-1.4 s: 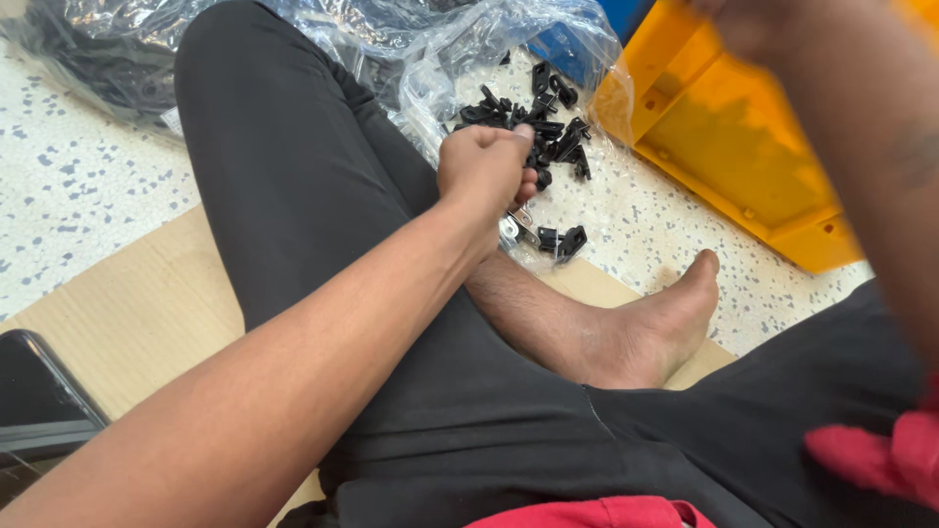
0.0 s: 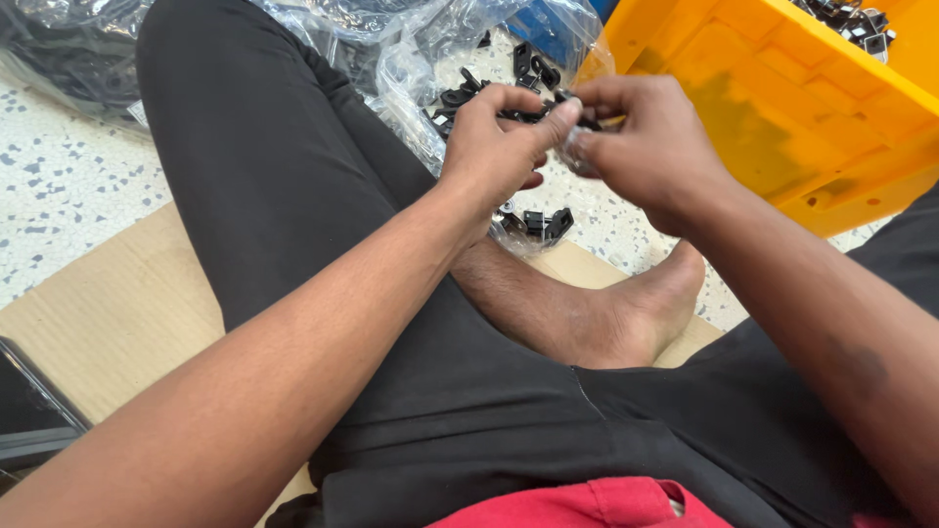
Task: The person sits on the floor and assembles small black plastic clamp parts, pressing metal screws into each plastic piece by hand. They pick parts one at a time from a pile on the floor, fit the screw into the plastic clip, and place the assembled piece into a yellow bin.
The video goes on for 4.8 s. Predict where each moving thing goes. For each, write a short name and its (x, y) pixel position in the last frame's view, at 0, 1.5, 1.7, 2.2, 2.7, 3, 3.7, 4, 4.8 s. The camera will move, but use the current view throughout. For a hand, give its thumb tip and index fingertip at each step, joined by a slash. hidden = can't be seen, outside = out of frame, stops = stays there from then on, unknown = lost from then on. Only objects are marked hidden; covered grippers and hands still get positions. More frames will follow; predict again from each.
black plastic link: (525, 114) (568, 165) (560, 131) (594, 109) (605, 158) (590, 164) (581, 151) (586, 194) (594, 187)
black and silver clamp bracket: (584, 120) (597, 141) (600, 140) (613, 138) (615, 155) (608, 140) (600, 123) (604, 178) (608, 177)
left hand: (571, 109)/(541, 112) (568, 149)/(567, 150) (578, 139)/(575, 139) (597, 132)/(595, 128) (605, 137)/(575, 153) (595, 123)/(591, 159) (590, 129)/(598, 107) (593, 138)/(591, 164) (598, 143)/(604, 149)
right hand: (579, 143)/(569, 120) (611, 158)/(612, 124) (603, 161)/(613, 125) (623, 161)/(615, 135) (632, 169)/(616, 147) (614, 158)/(623, 130) (615, 163)/(605, 145) (634, 151)/(621, 132) (635, 140)/(620, 133)

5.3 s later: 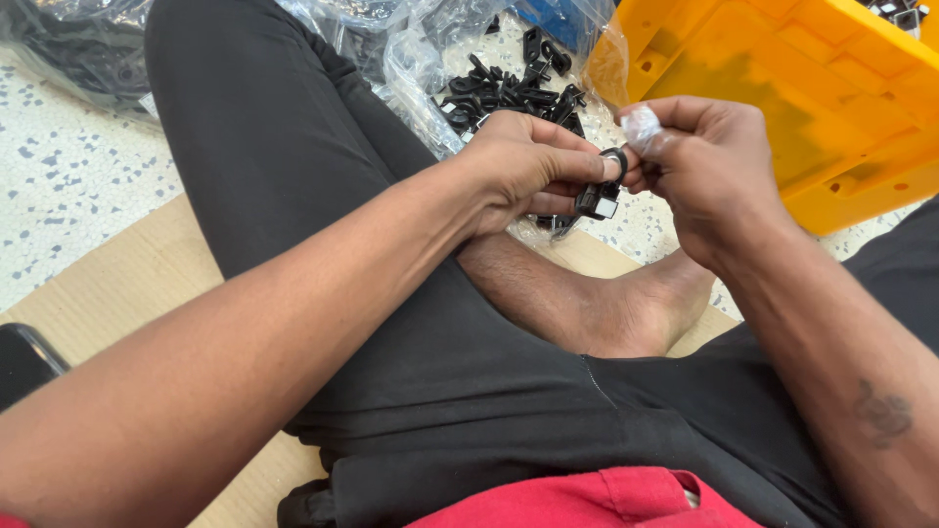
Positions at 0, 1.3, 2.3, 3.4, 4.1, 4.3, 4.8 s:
black plastic link: (605, 173) (601, 155) (585, 121) hidden hidden hidden hidden
black and silver clamp bracket: (599, 201) (589, 133) (603, 114) hidden hidden hidden hidden
left hand: (608, 167)/(596, 159) (607, 161)/(606, 123) (628, 139)/(619, 105) (559, 88)/(553, 115) (542, 67)/(542, 73) (556, 74)/(549, 50) (551, 127)/(561, 111)
right hand: (628, 132)/(618, 124) (625, 131)/(613, 127) (661, 110)/(631, 122) unknown

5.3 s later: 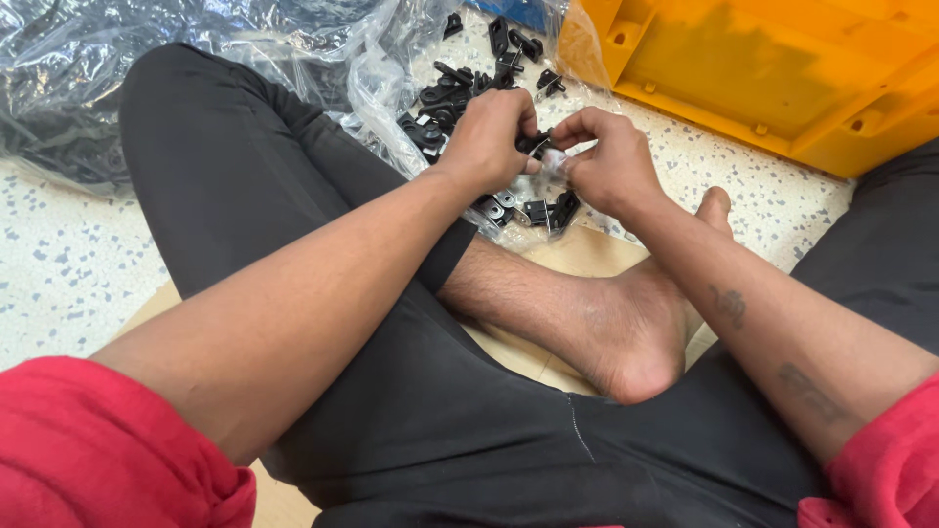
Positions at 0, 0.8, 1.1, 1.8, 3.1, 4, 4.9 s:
black plastic link: hidden hidden hidden hidden (572, 171) (619, 160) (598, 191)
black and silver clamp bracket: hidden hidden hidden (532, 167) (604, 181) (613, 193) (617, 170)
left hand: (538, 166)/(523, 130) (517, 156)/(520, 134) (514, 153)/(519, 133) (490, 115)/(492, 119) (571, 168)/(573, 162) (605, 184)/(609, 150) (607, 180)/(600, 165)
right hand: (565, 164)/(560, 139) (555, 179)/(546, 133) (555, 179)/(549, 130) (541, 178)/(523, 157) (601, 206)/(604, 167) (631, 195)/(608, 184) (627, 198)/(624, 166)

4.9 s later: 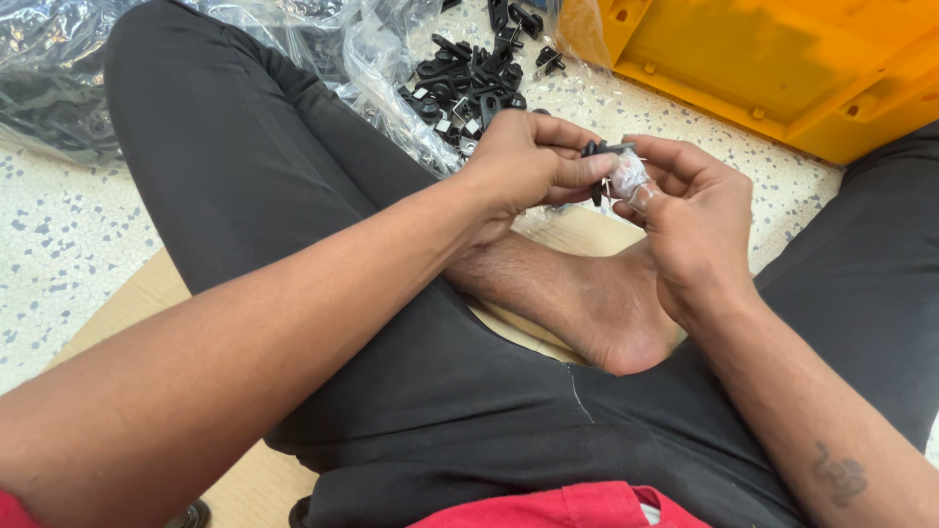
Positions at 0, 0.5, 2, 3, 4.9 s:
black plastic link: (596, 173) (594, 212) (589, 212) (587, 166) hidden
black and silver clamp bracket: (616, 153) (609, 197) (589, 228) (569, 153) hidden
left hand: (606, 162)/(598, 147) (602, 167)/(592, 184) (597, 195)/(583, 189) (592, 175)/(599, 144) (566, 146)/(554, 156)
right hand: (625, 180)/(623, 148) (635, 177)/(618, 158) (631, 168)/(613, 167) (630, 164)/(618, 155) outside

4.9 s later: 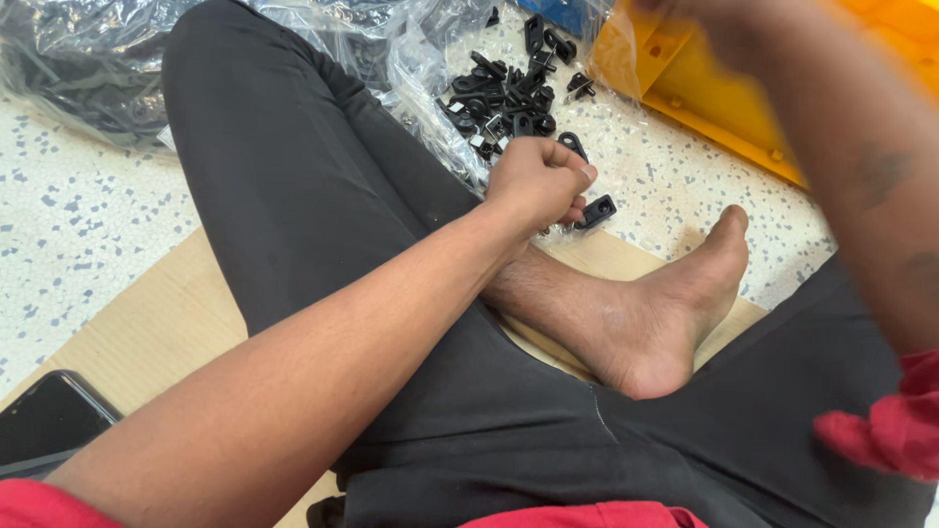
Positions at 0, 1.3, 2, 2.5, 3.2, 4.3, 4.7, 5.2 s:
black plastic link: hidden hidden (575, 150) (605, 159) (636, 152) (620, 198) (619, 175) (617, 207)
black and silver clamp bracket: hidden (551, 197) (646, 190) (642, 176) (642, 186) (643, 180) (637, 163) (629, 195)
left hand: (591, 172)/(578, 181) (518, 152)/(521, 125) (586, 180)/(582, 152) (612, 194)/(614, 161) (629, 178)/(623, 160) (637, 187)/(624, 183) (628, 166)/(632, 147) (620, 170)/(629, 178)
right hand: (609, 26)/(605, 6) (572, 198)/(557, 182) (654, 208)/(653, 173) (635, 202)/(641, 157) (652, 201)/(640, 177) (651, 202)/(650, 179) (654, 204)/(645, 178) (664, 188)/(651, 176)

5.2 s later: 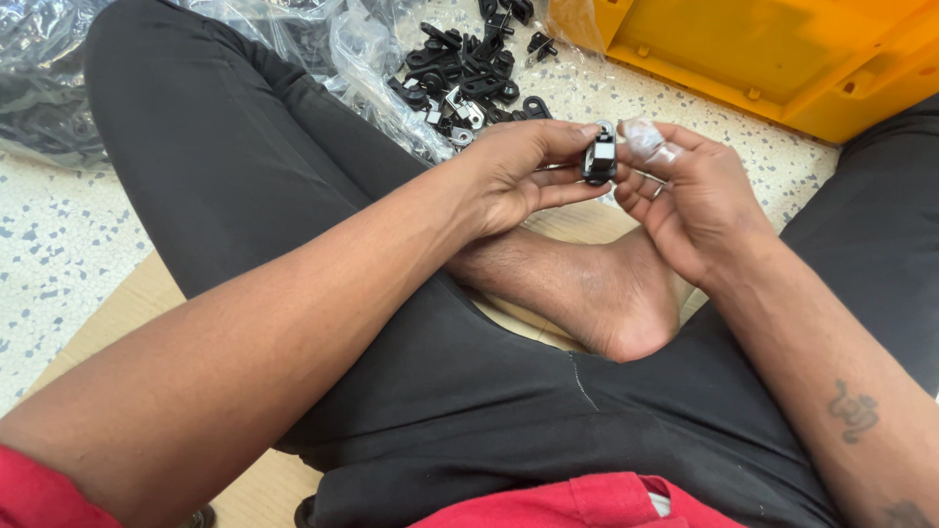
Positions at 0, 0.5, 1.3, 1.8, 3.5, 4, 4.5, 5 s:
black plastic link: (593, 167) (602, 174) (583, 194) (590, 153) (577, 138) (585, 157) hidden hidden
black and silver clamp bracket: (603, 153) (613, 161) (597, 186) (574, 133) (596, 130) (586, 140) hidden hidden
left hand: (590, 128)/(601, 135) (604, 133)/(611, 142) (602, 154)/(600, 161) (596, 149)/(597, 134) (624, 152)/(624, 128) (614, 183)/(572, 144) (532, 121)/(541, 101) (478, 65)/(469, 66)
right hand: (637, 140)/(623, 130) (637, 131)/(623, 125) (624, 145)/(616, 142) (617, 145)/(611, 142) (646, 136)/(626, 126) (621, 127)/(612, 120) outside (535, 184)/(525, 151)

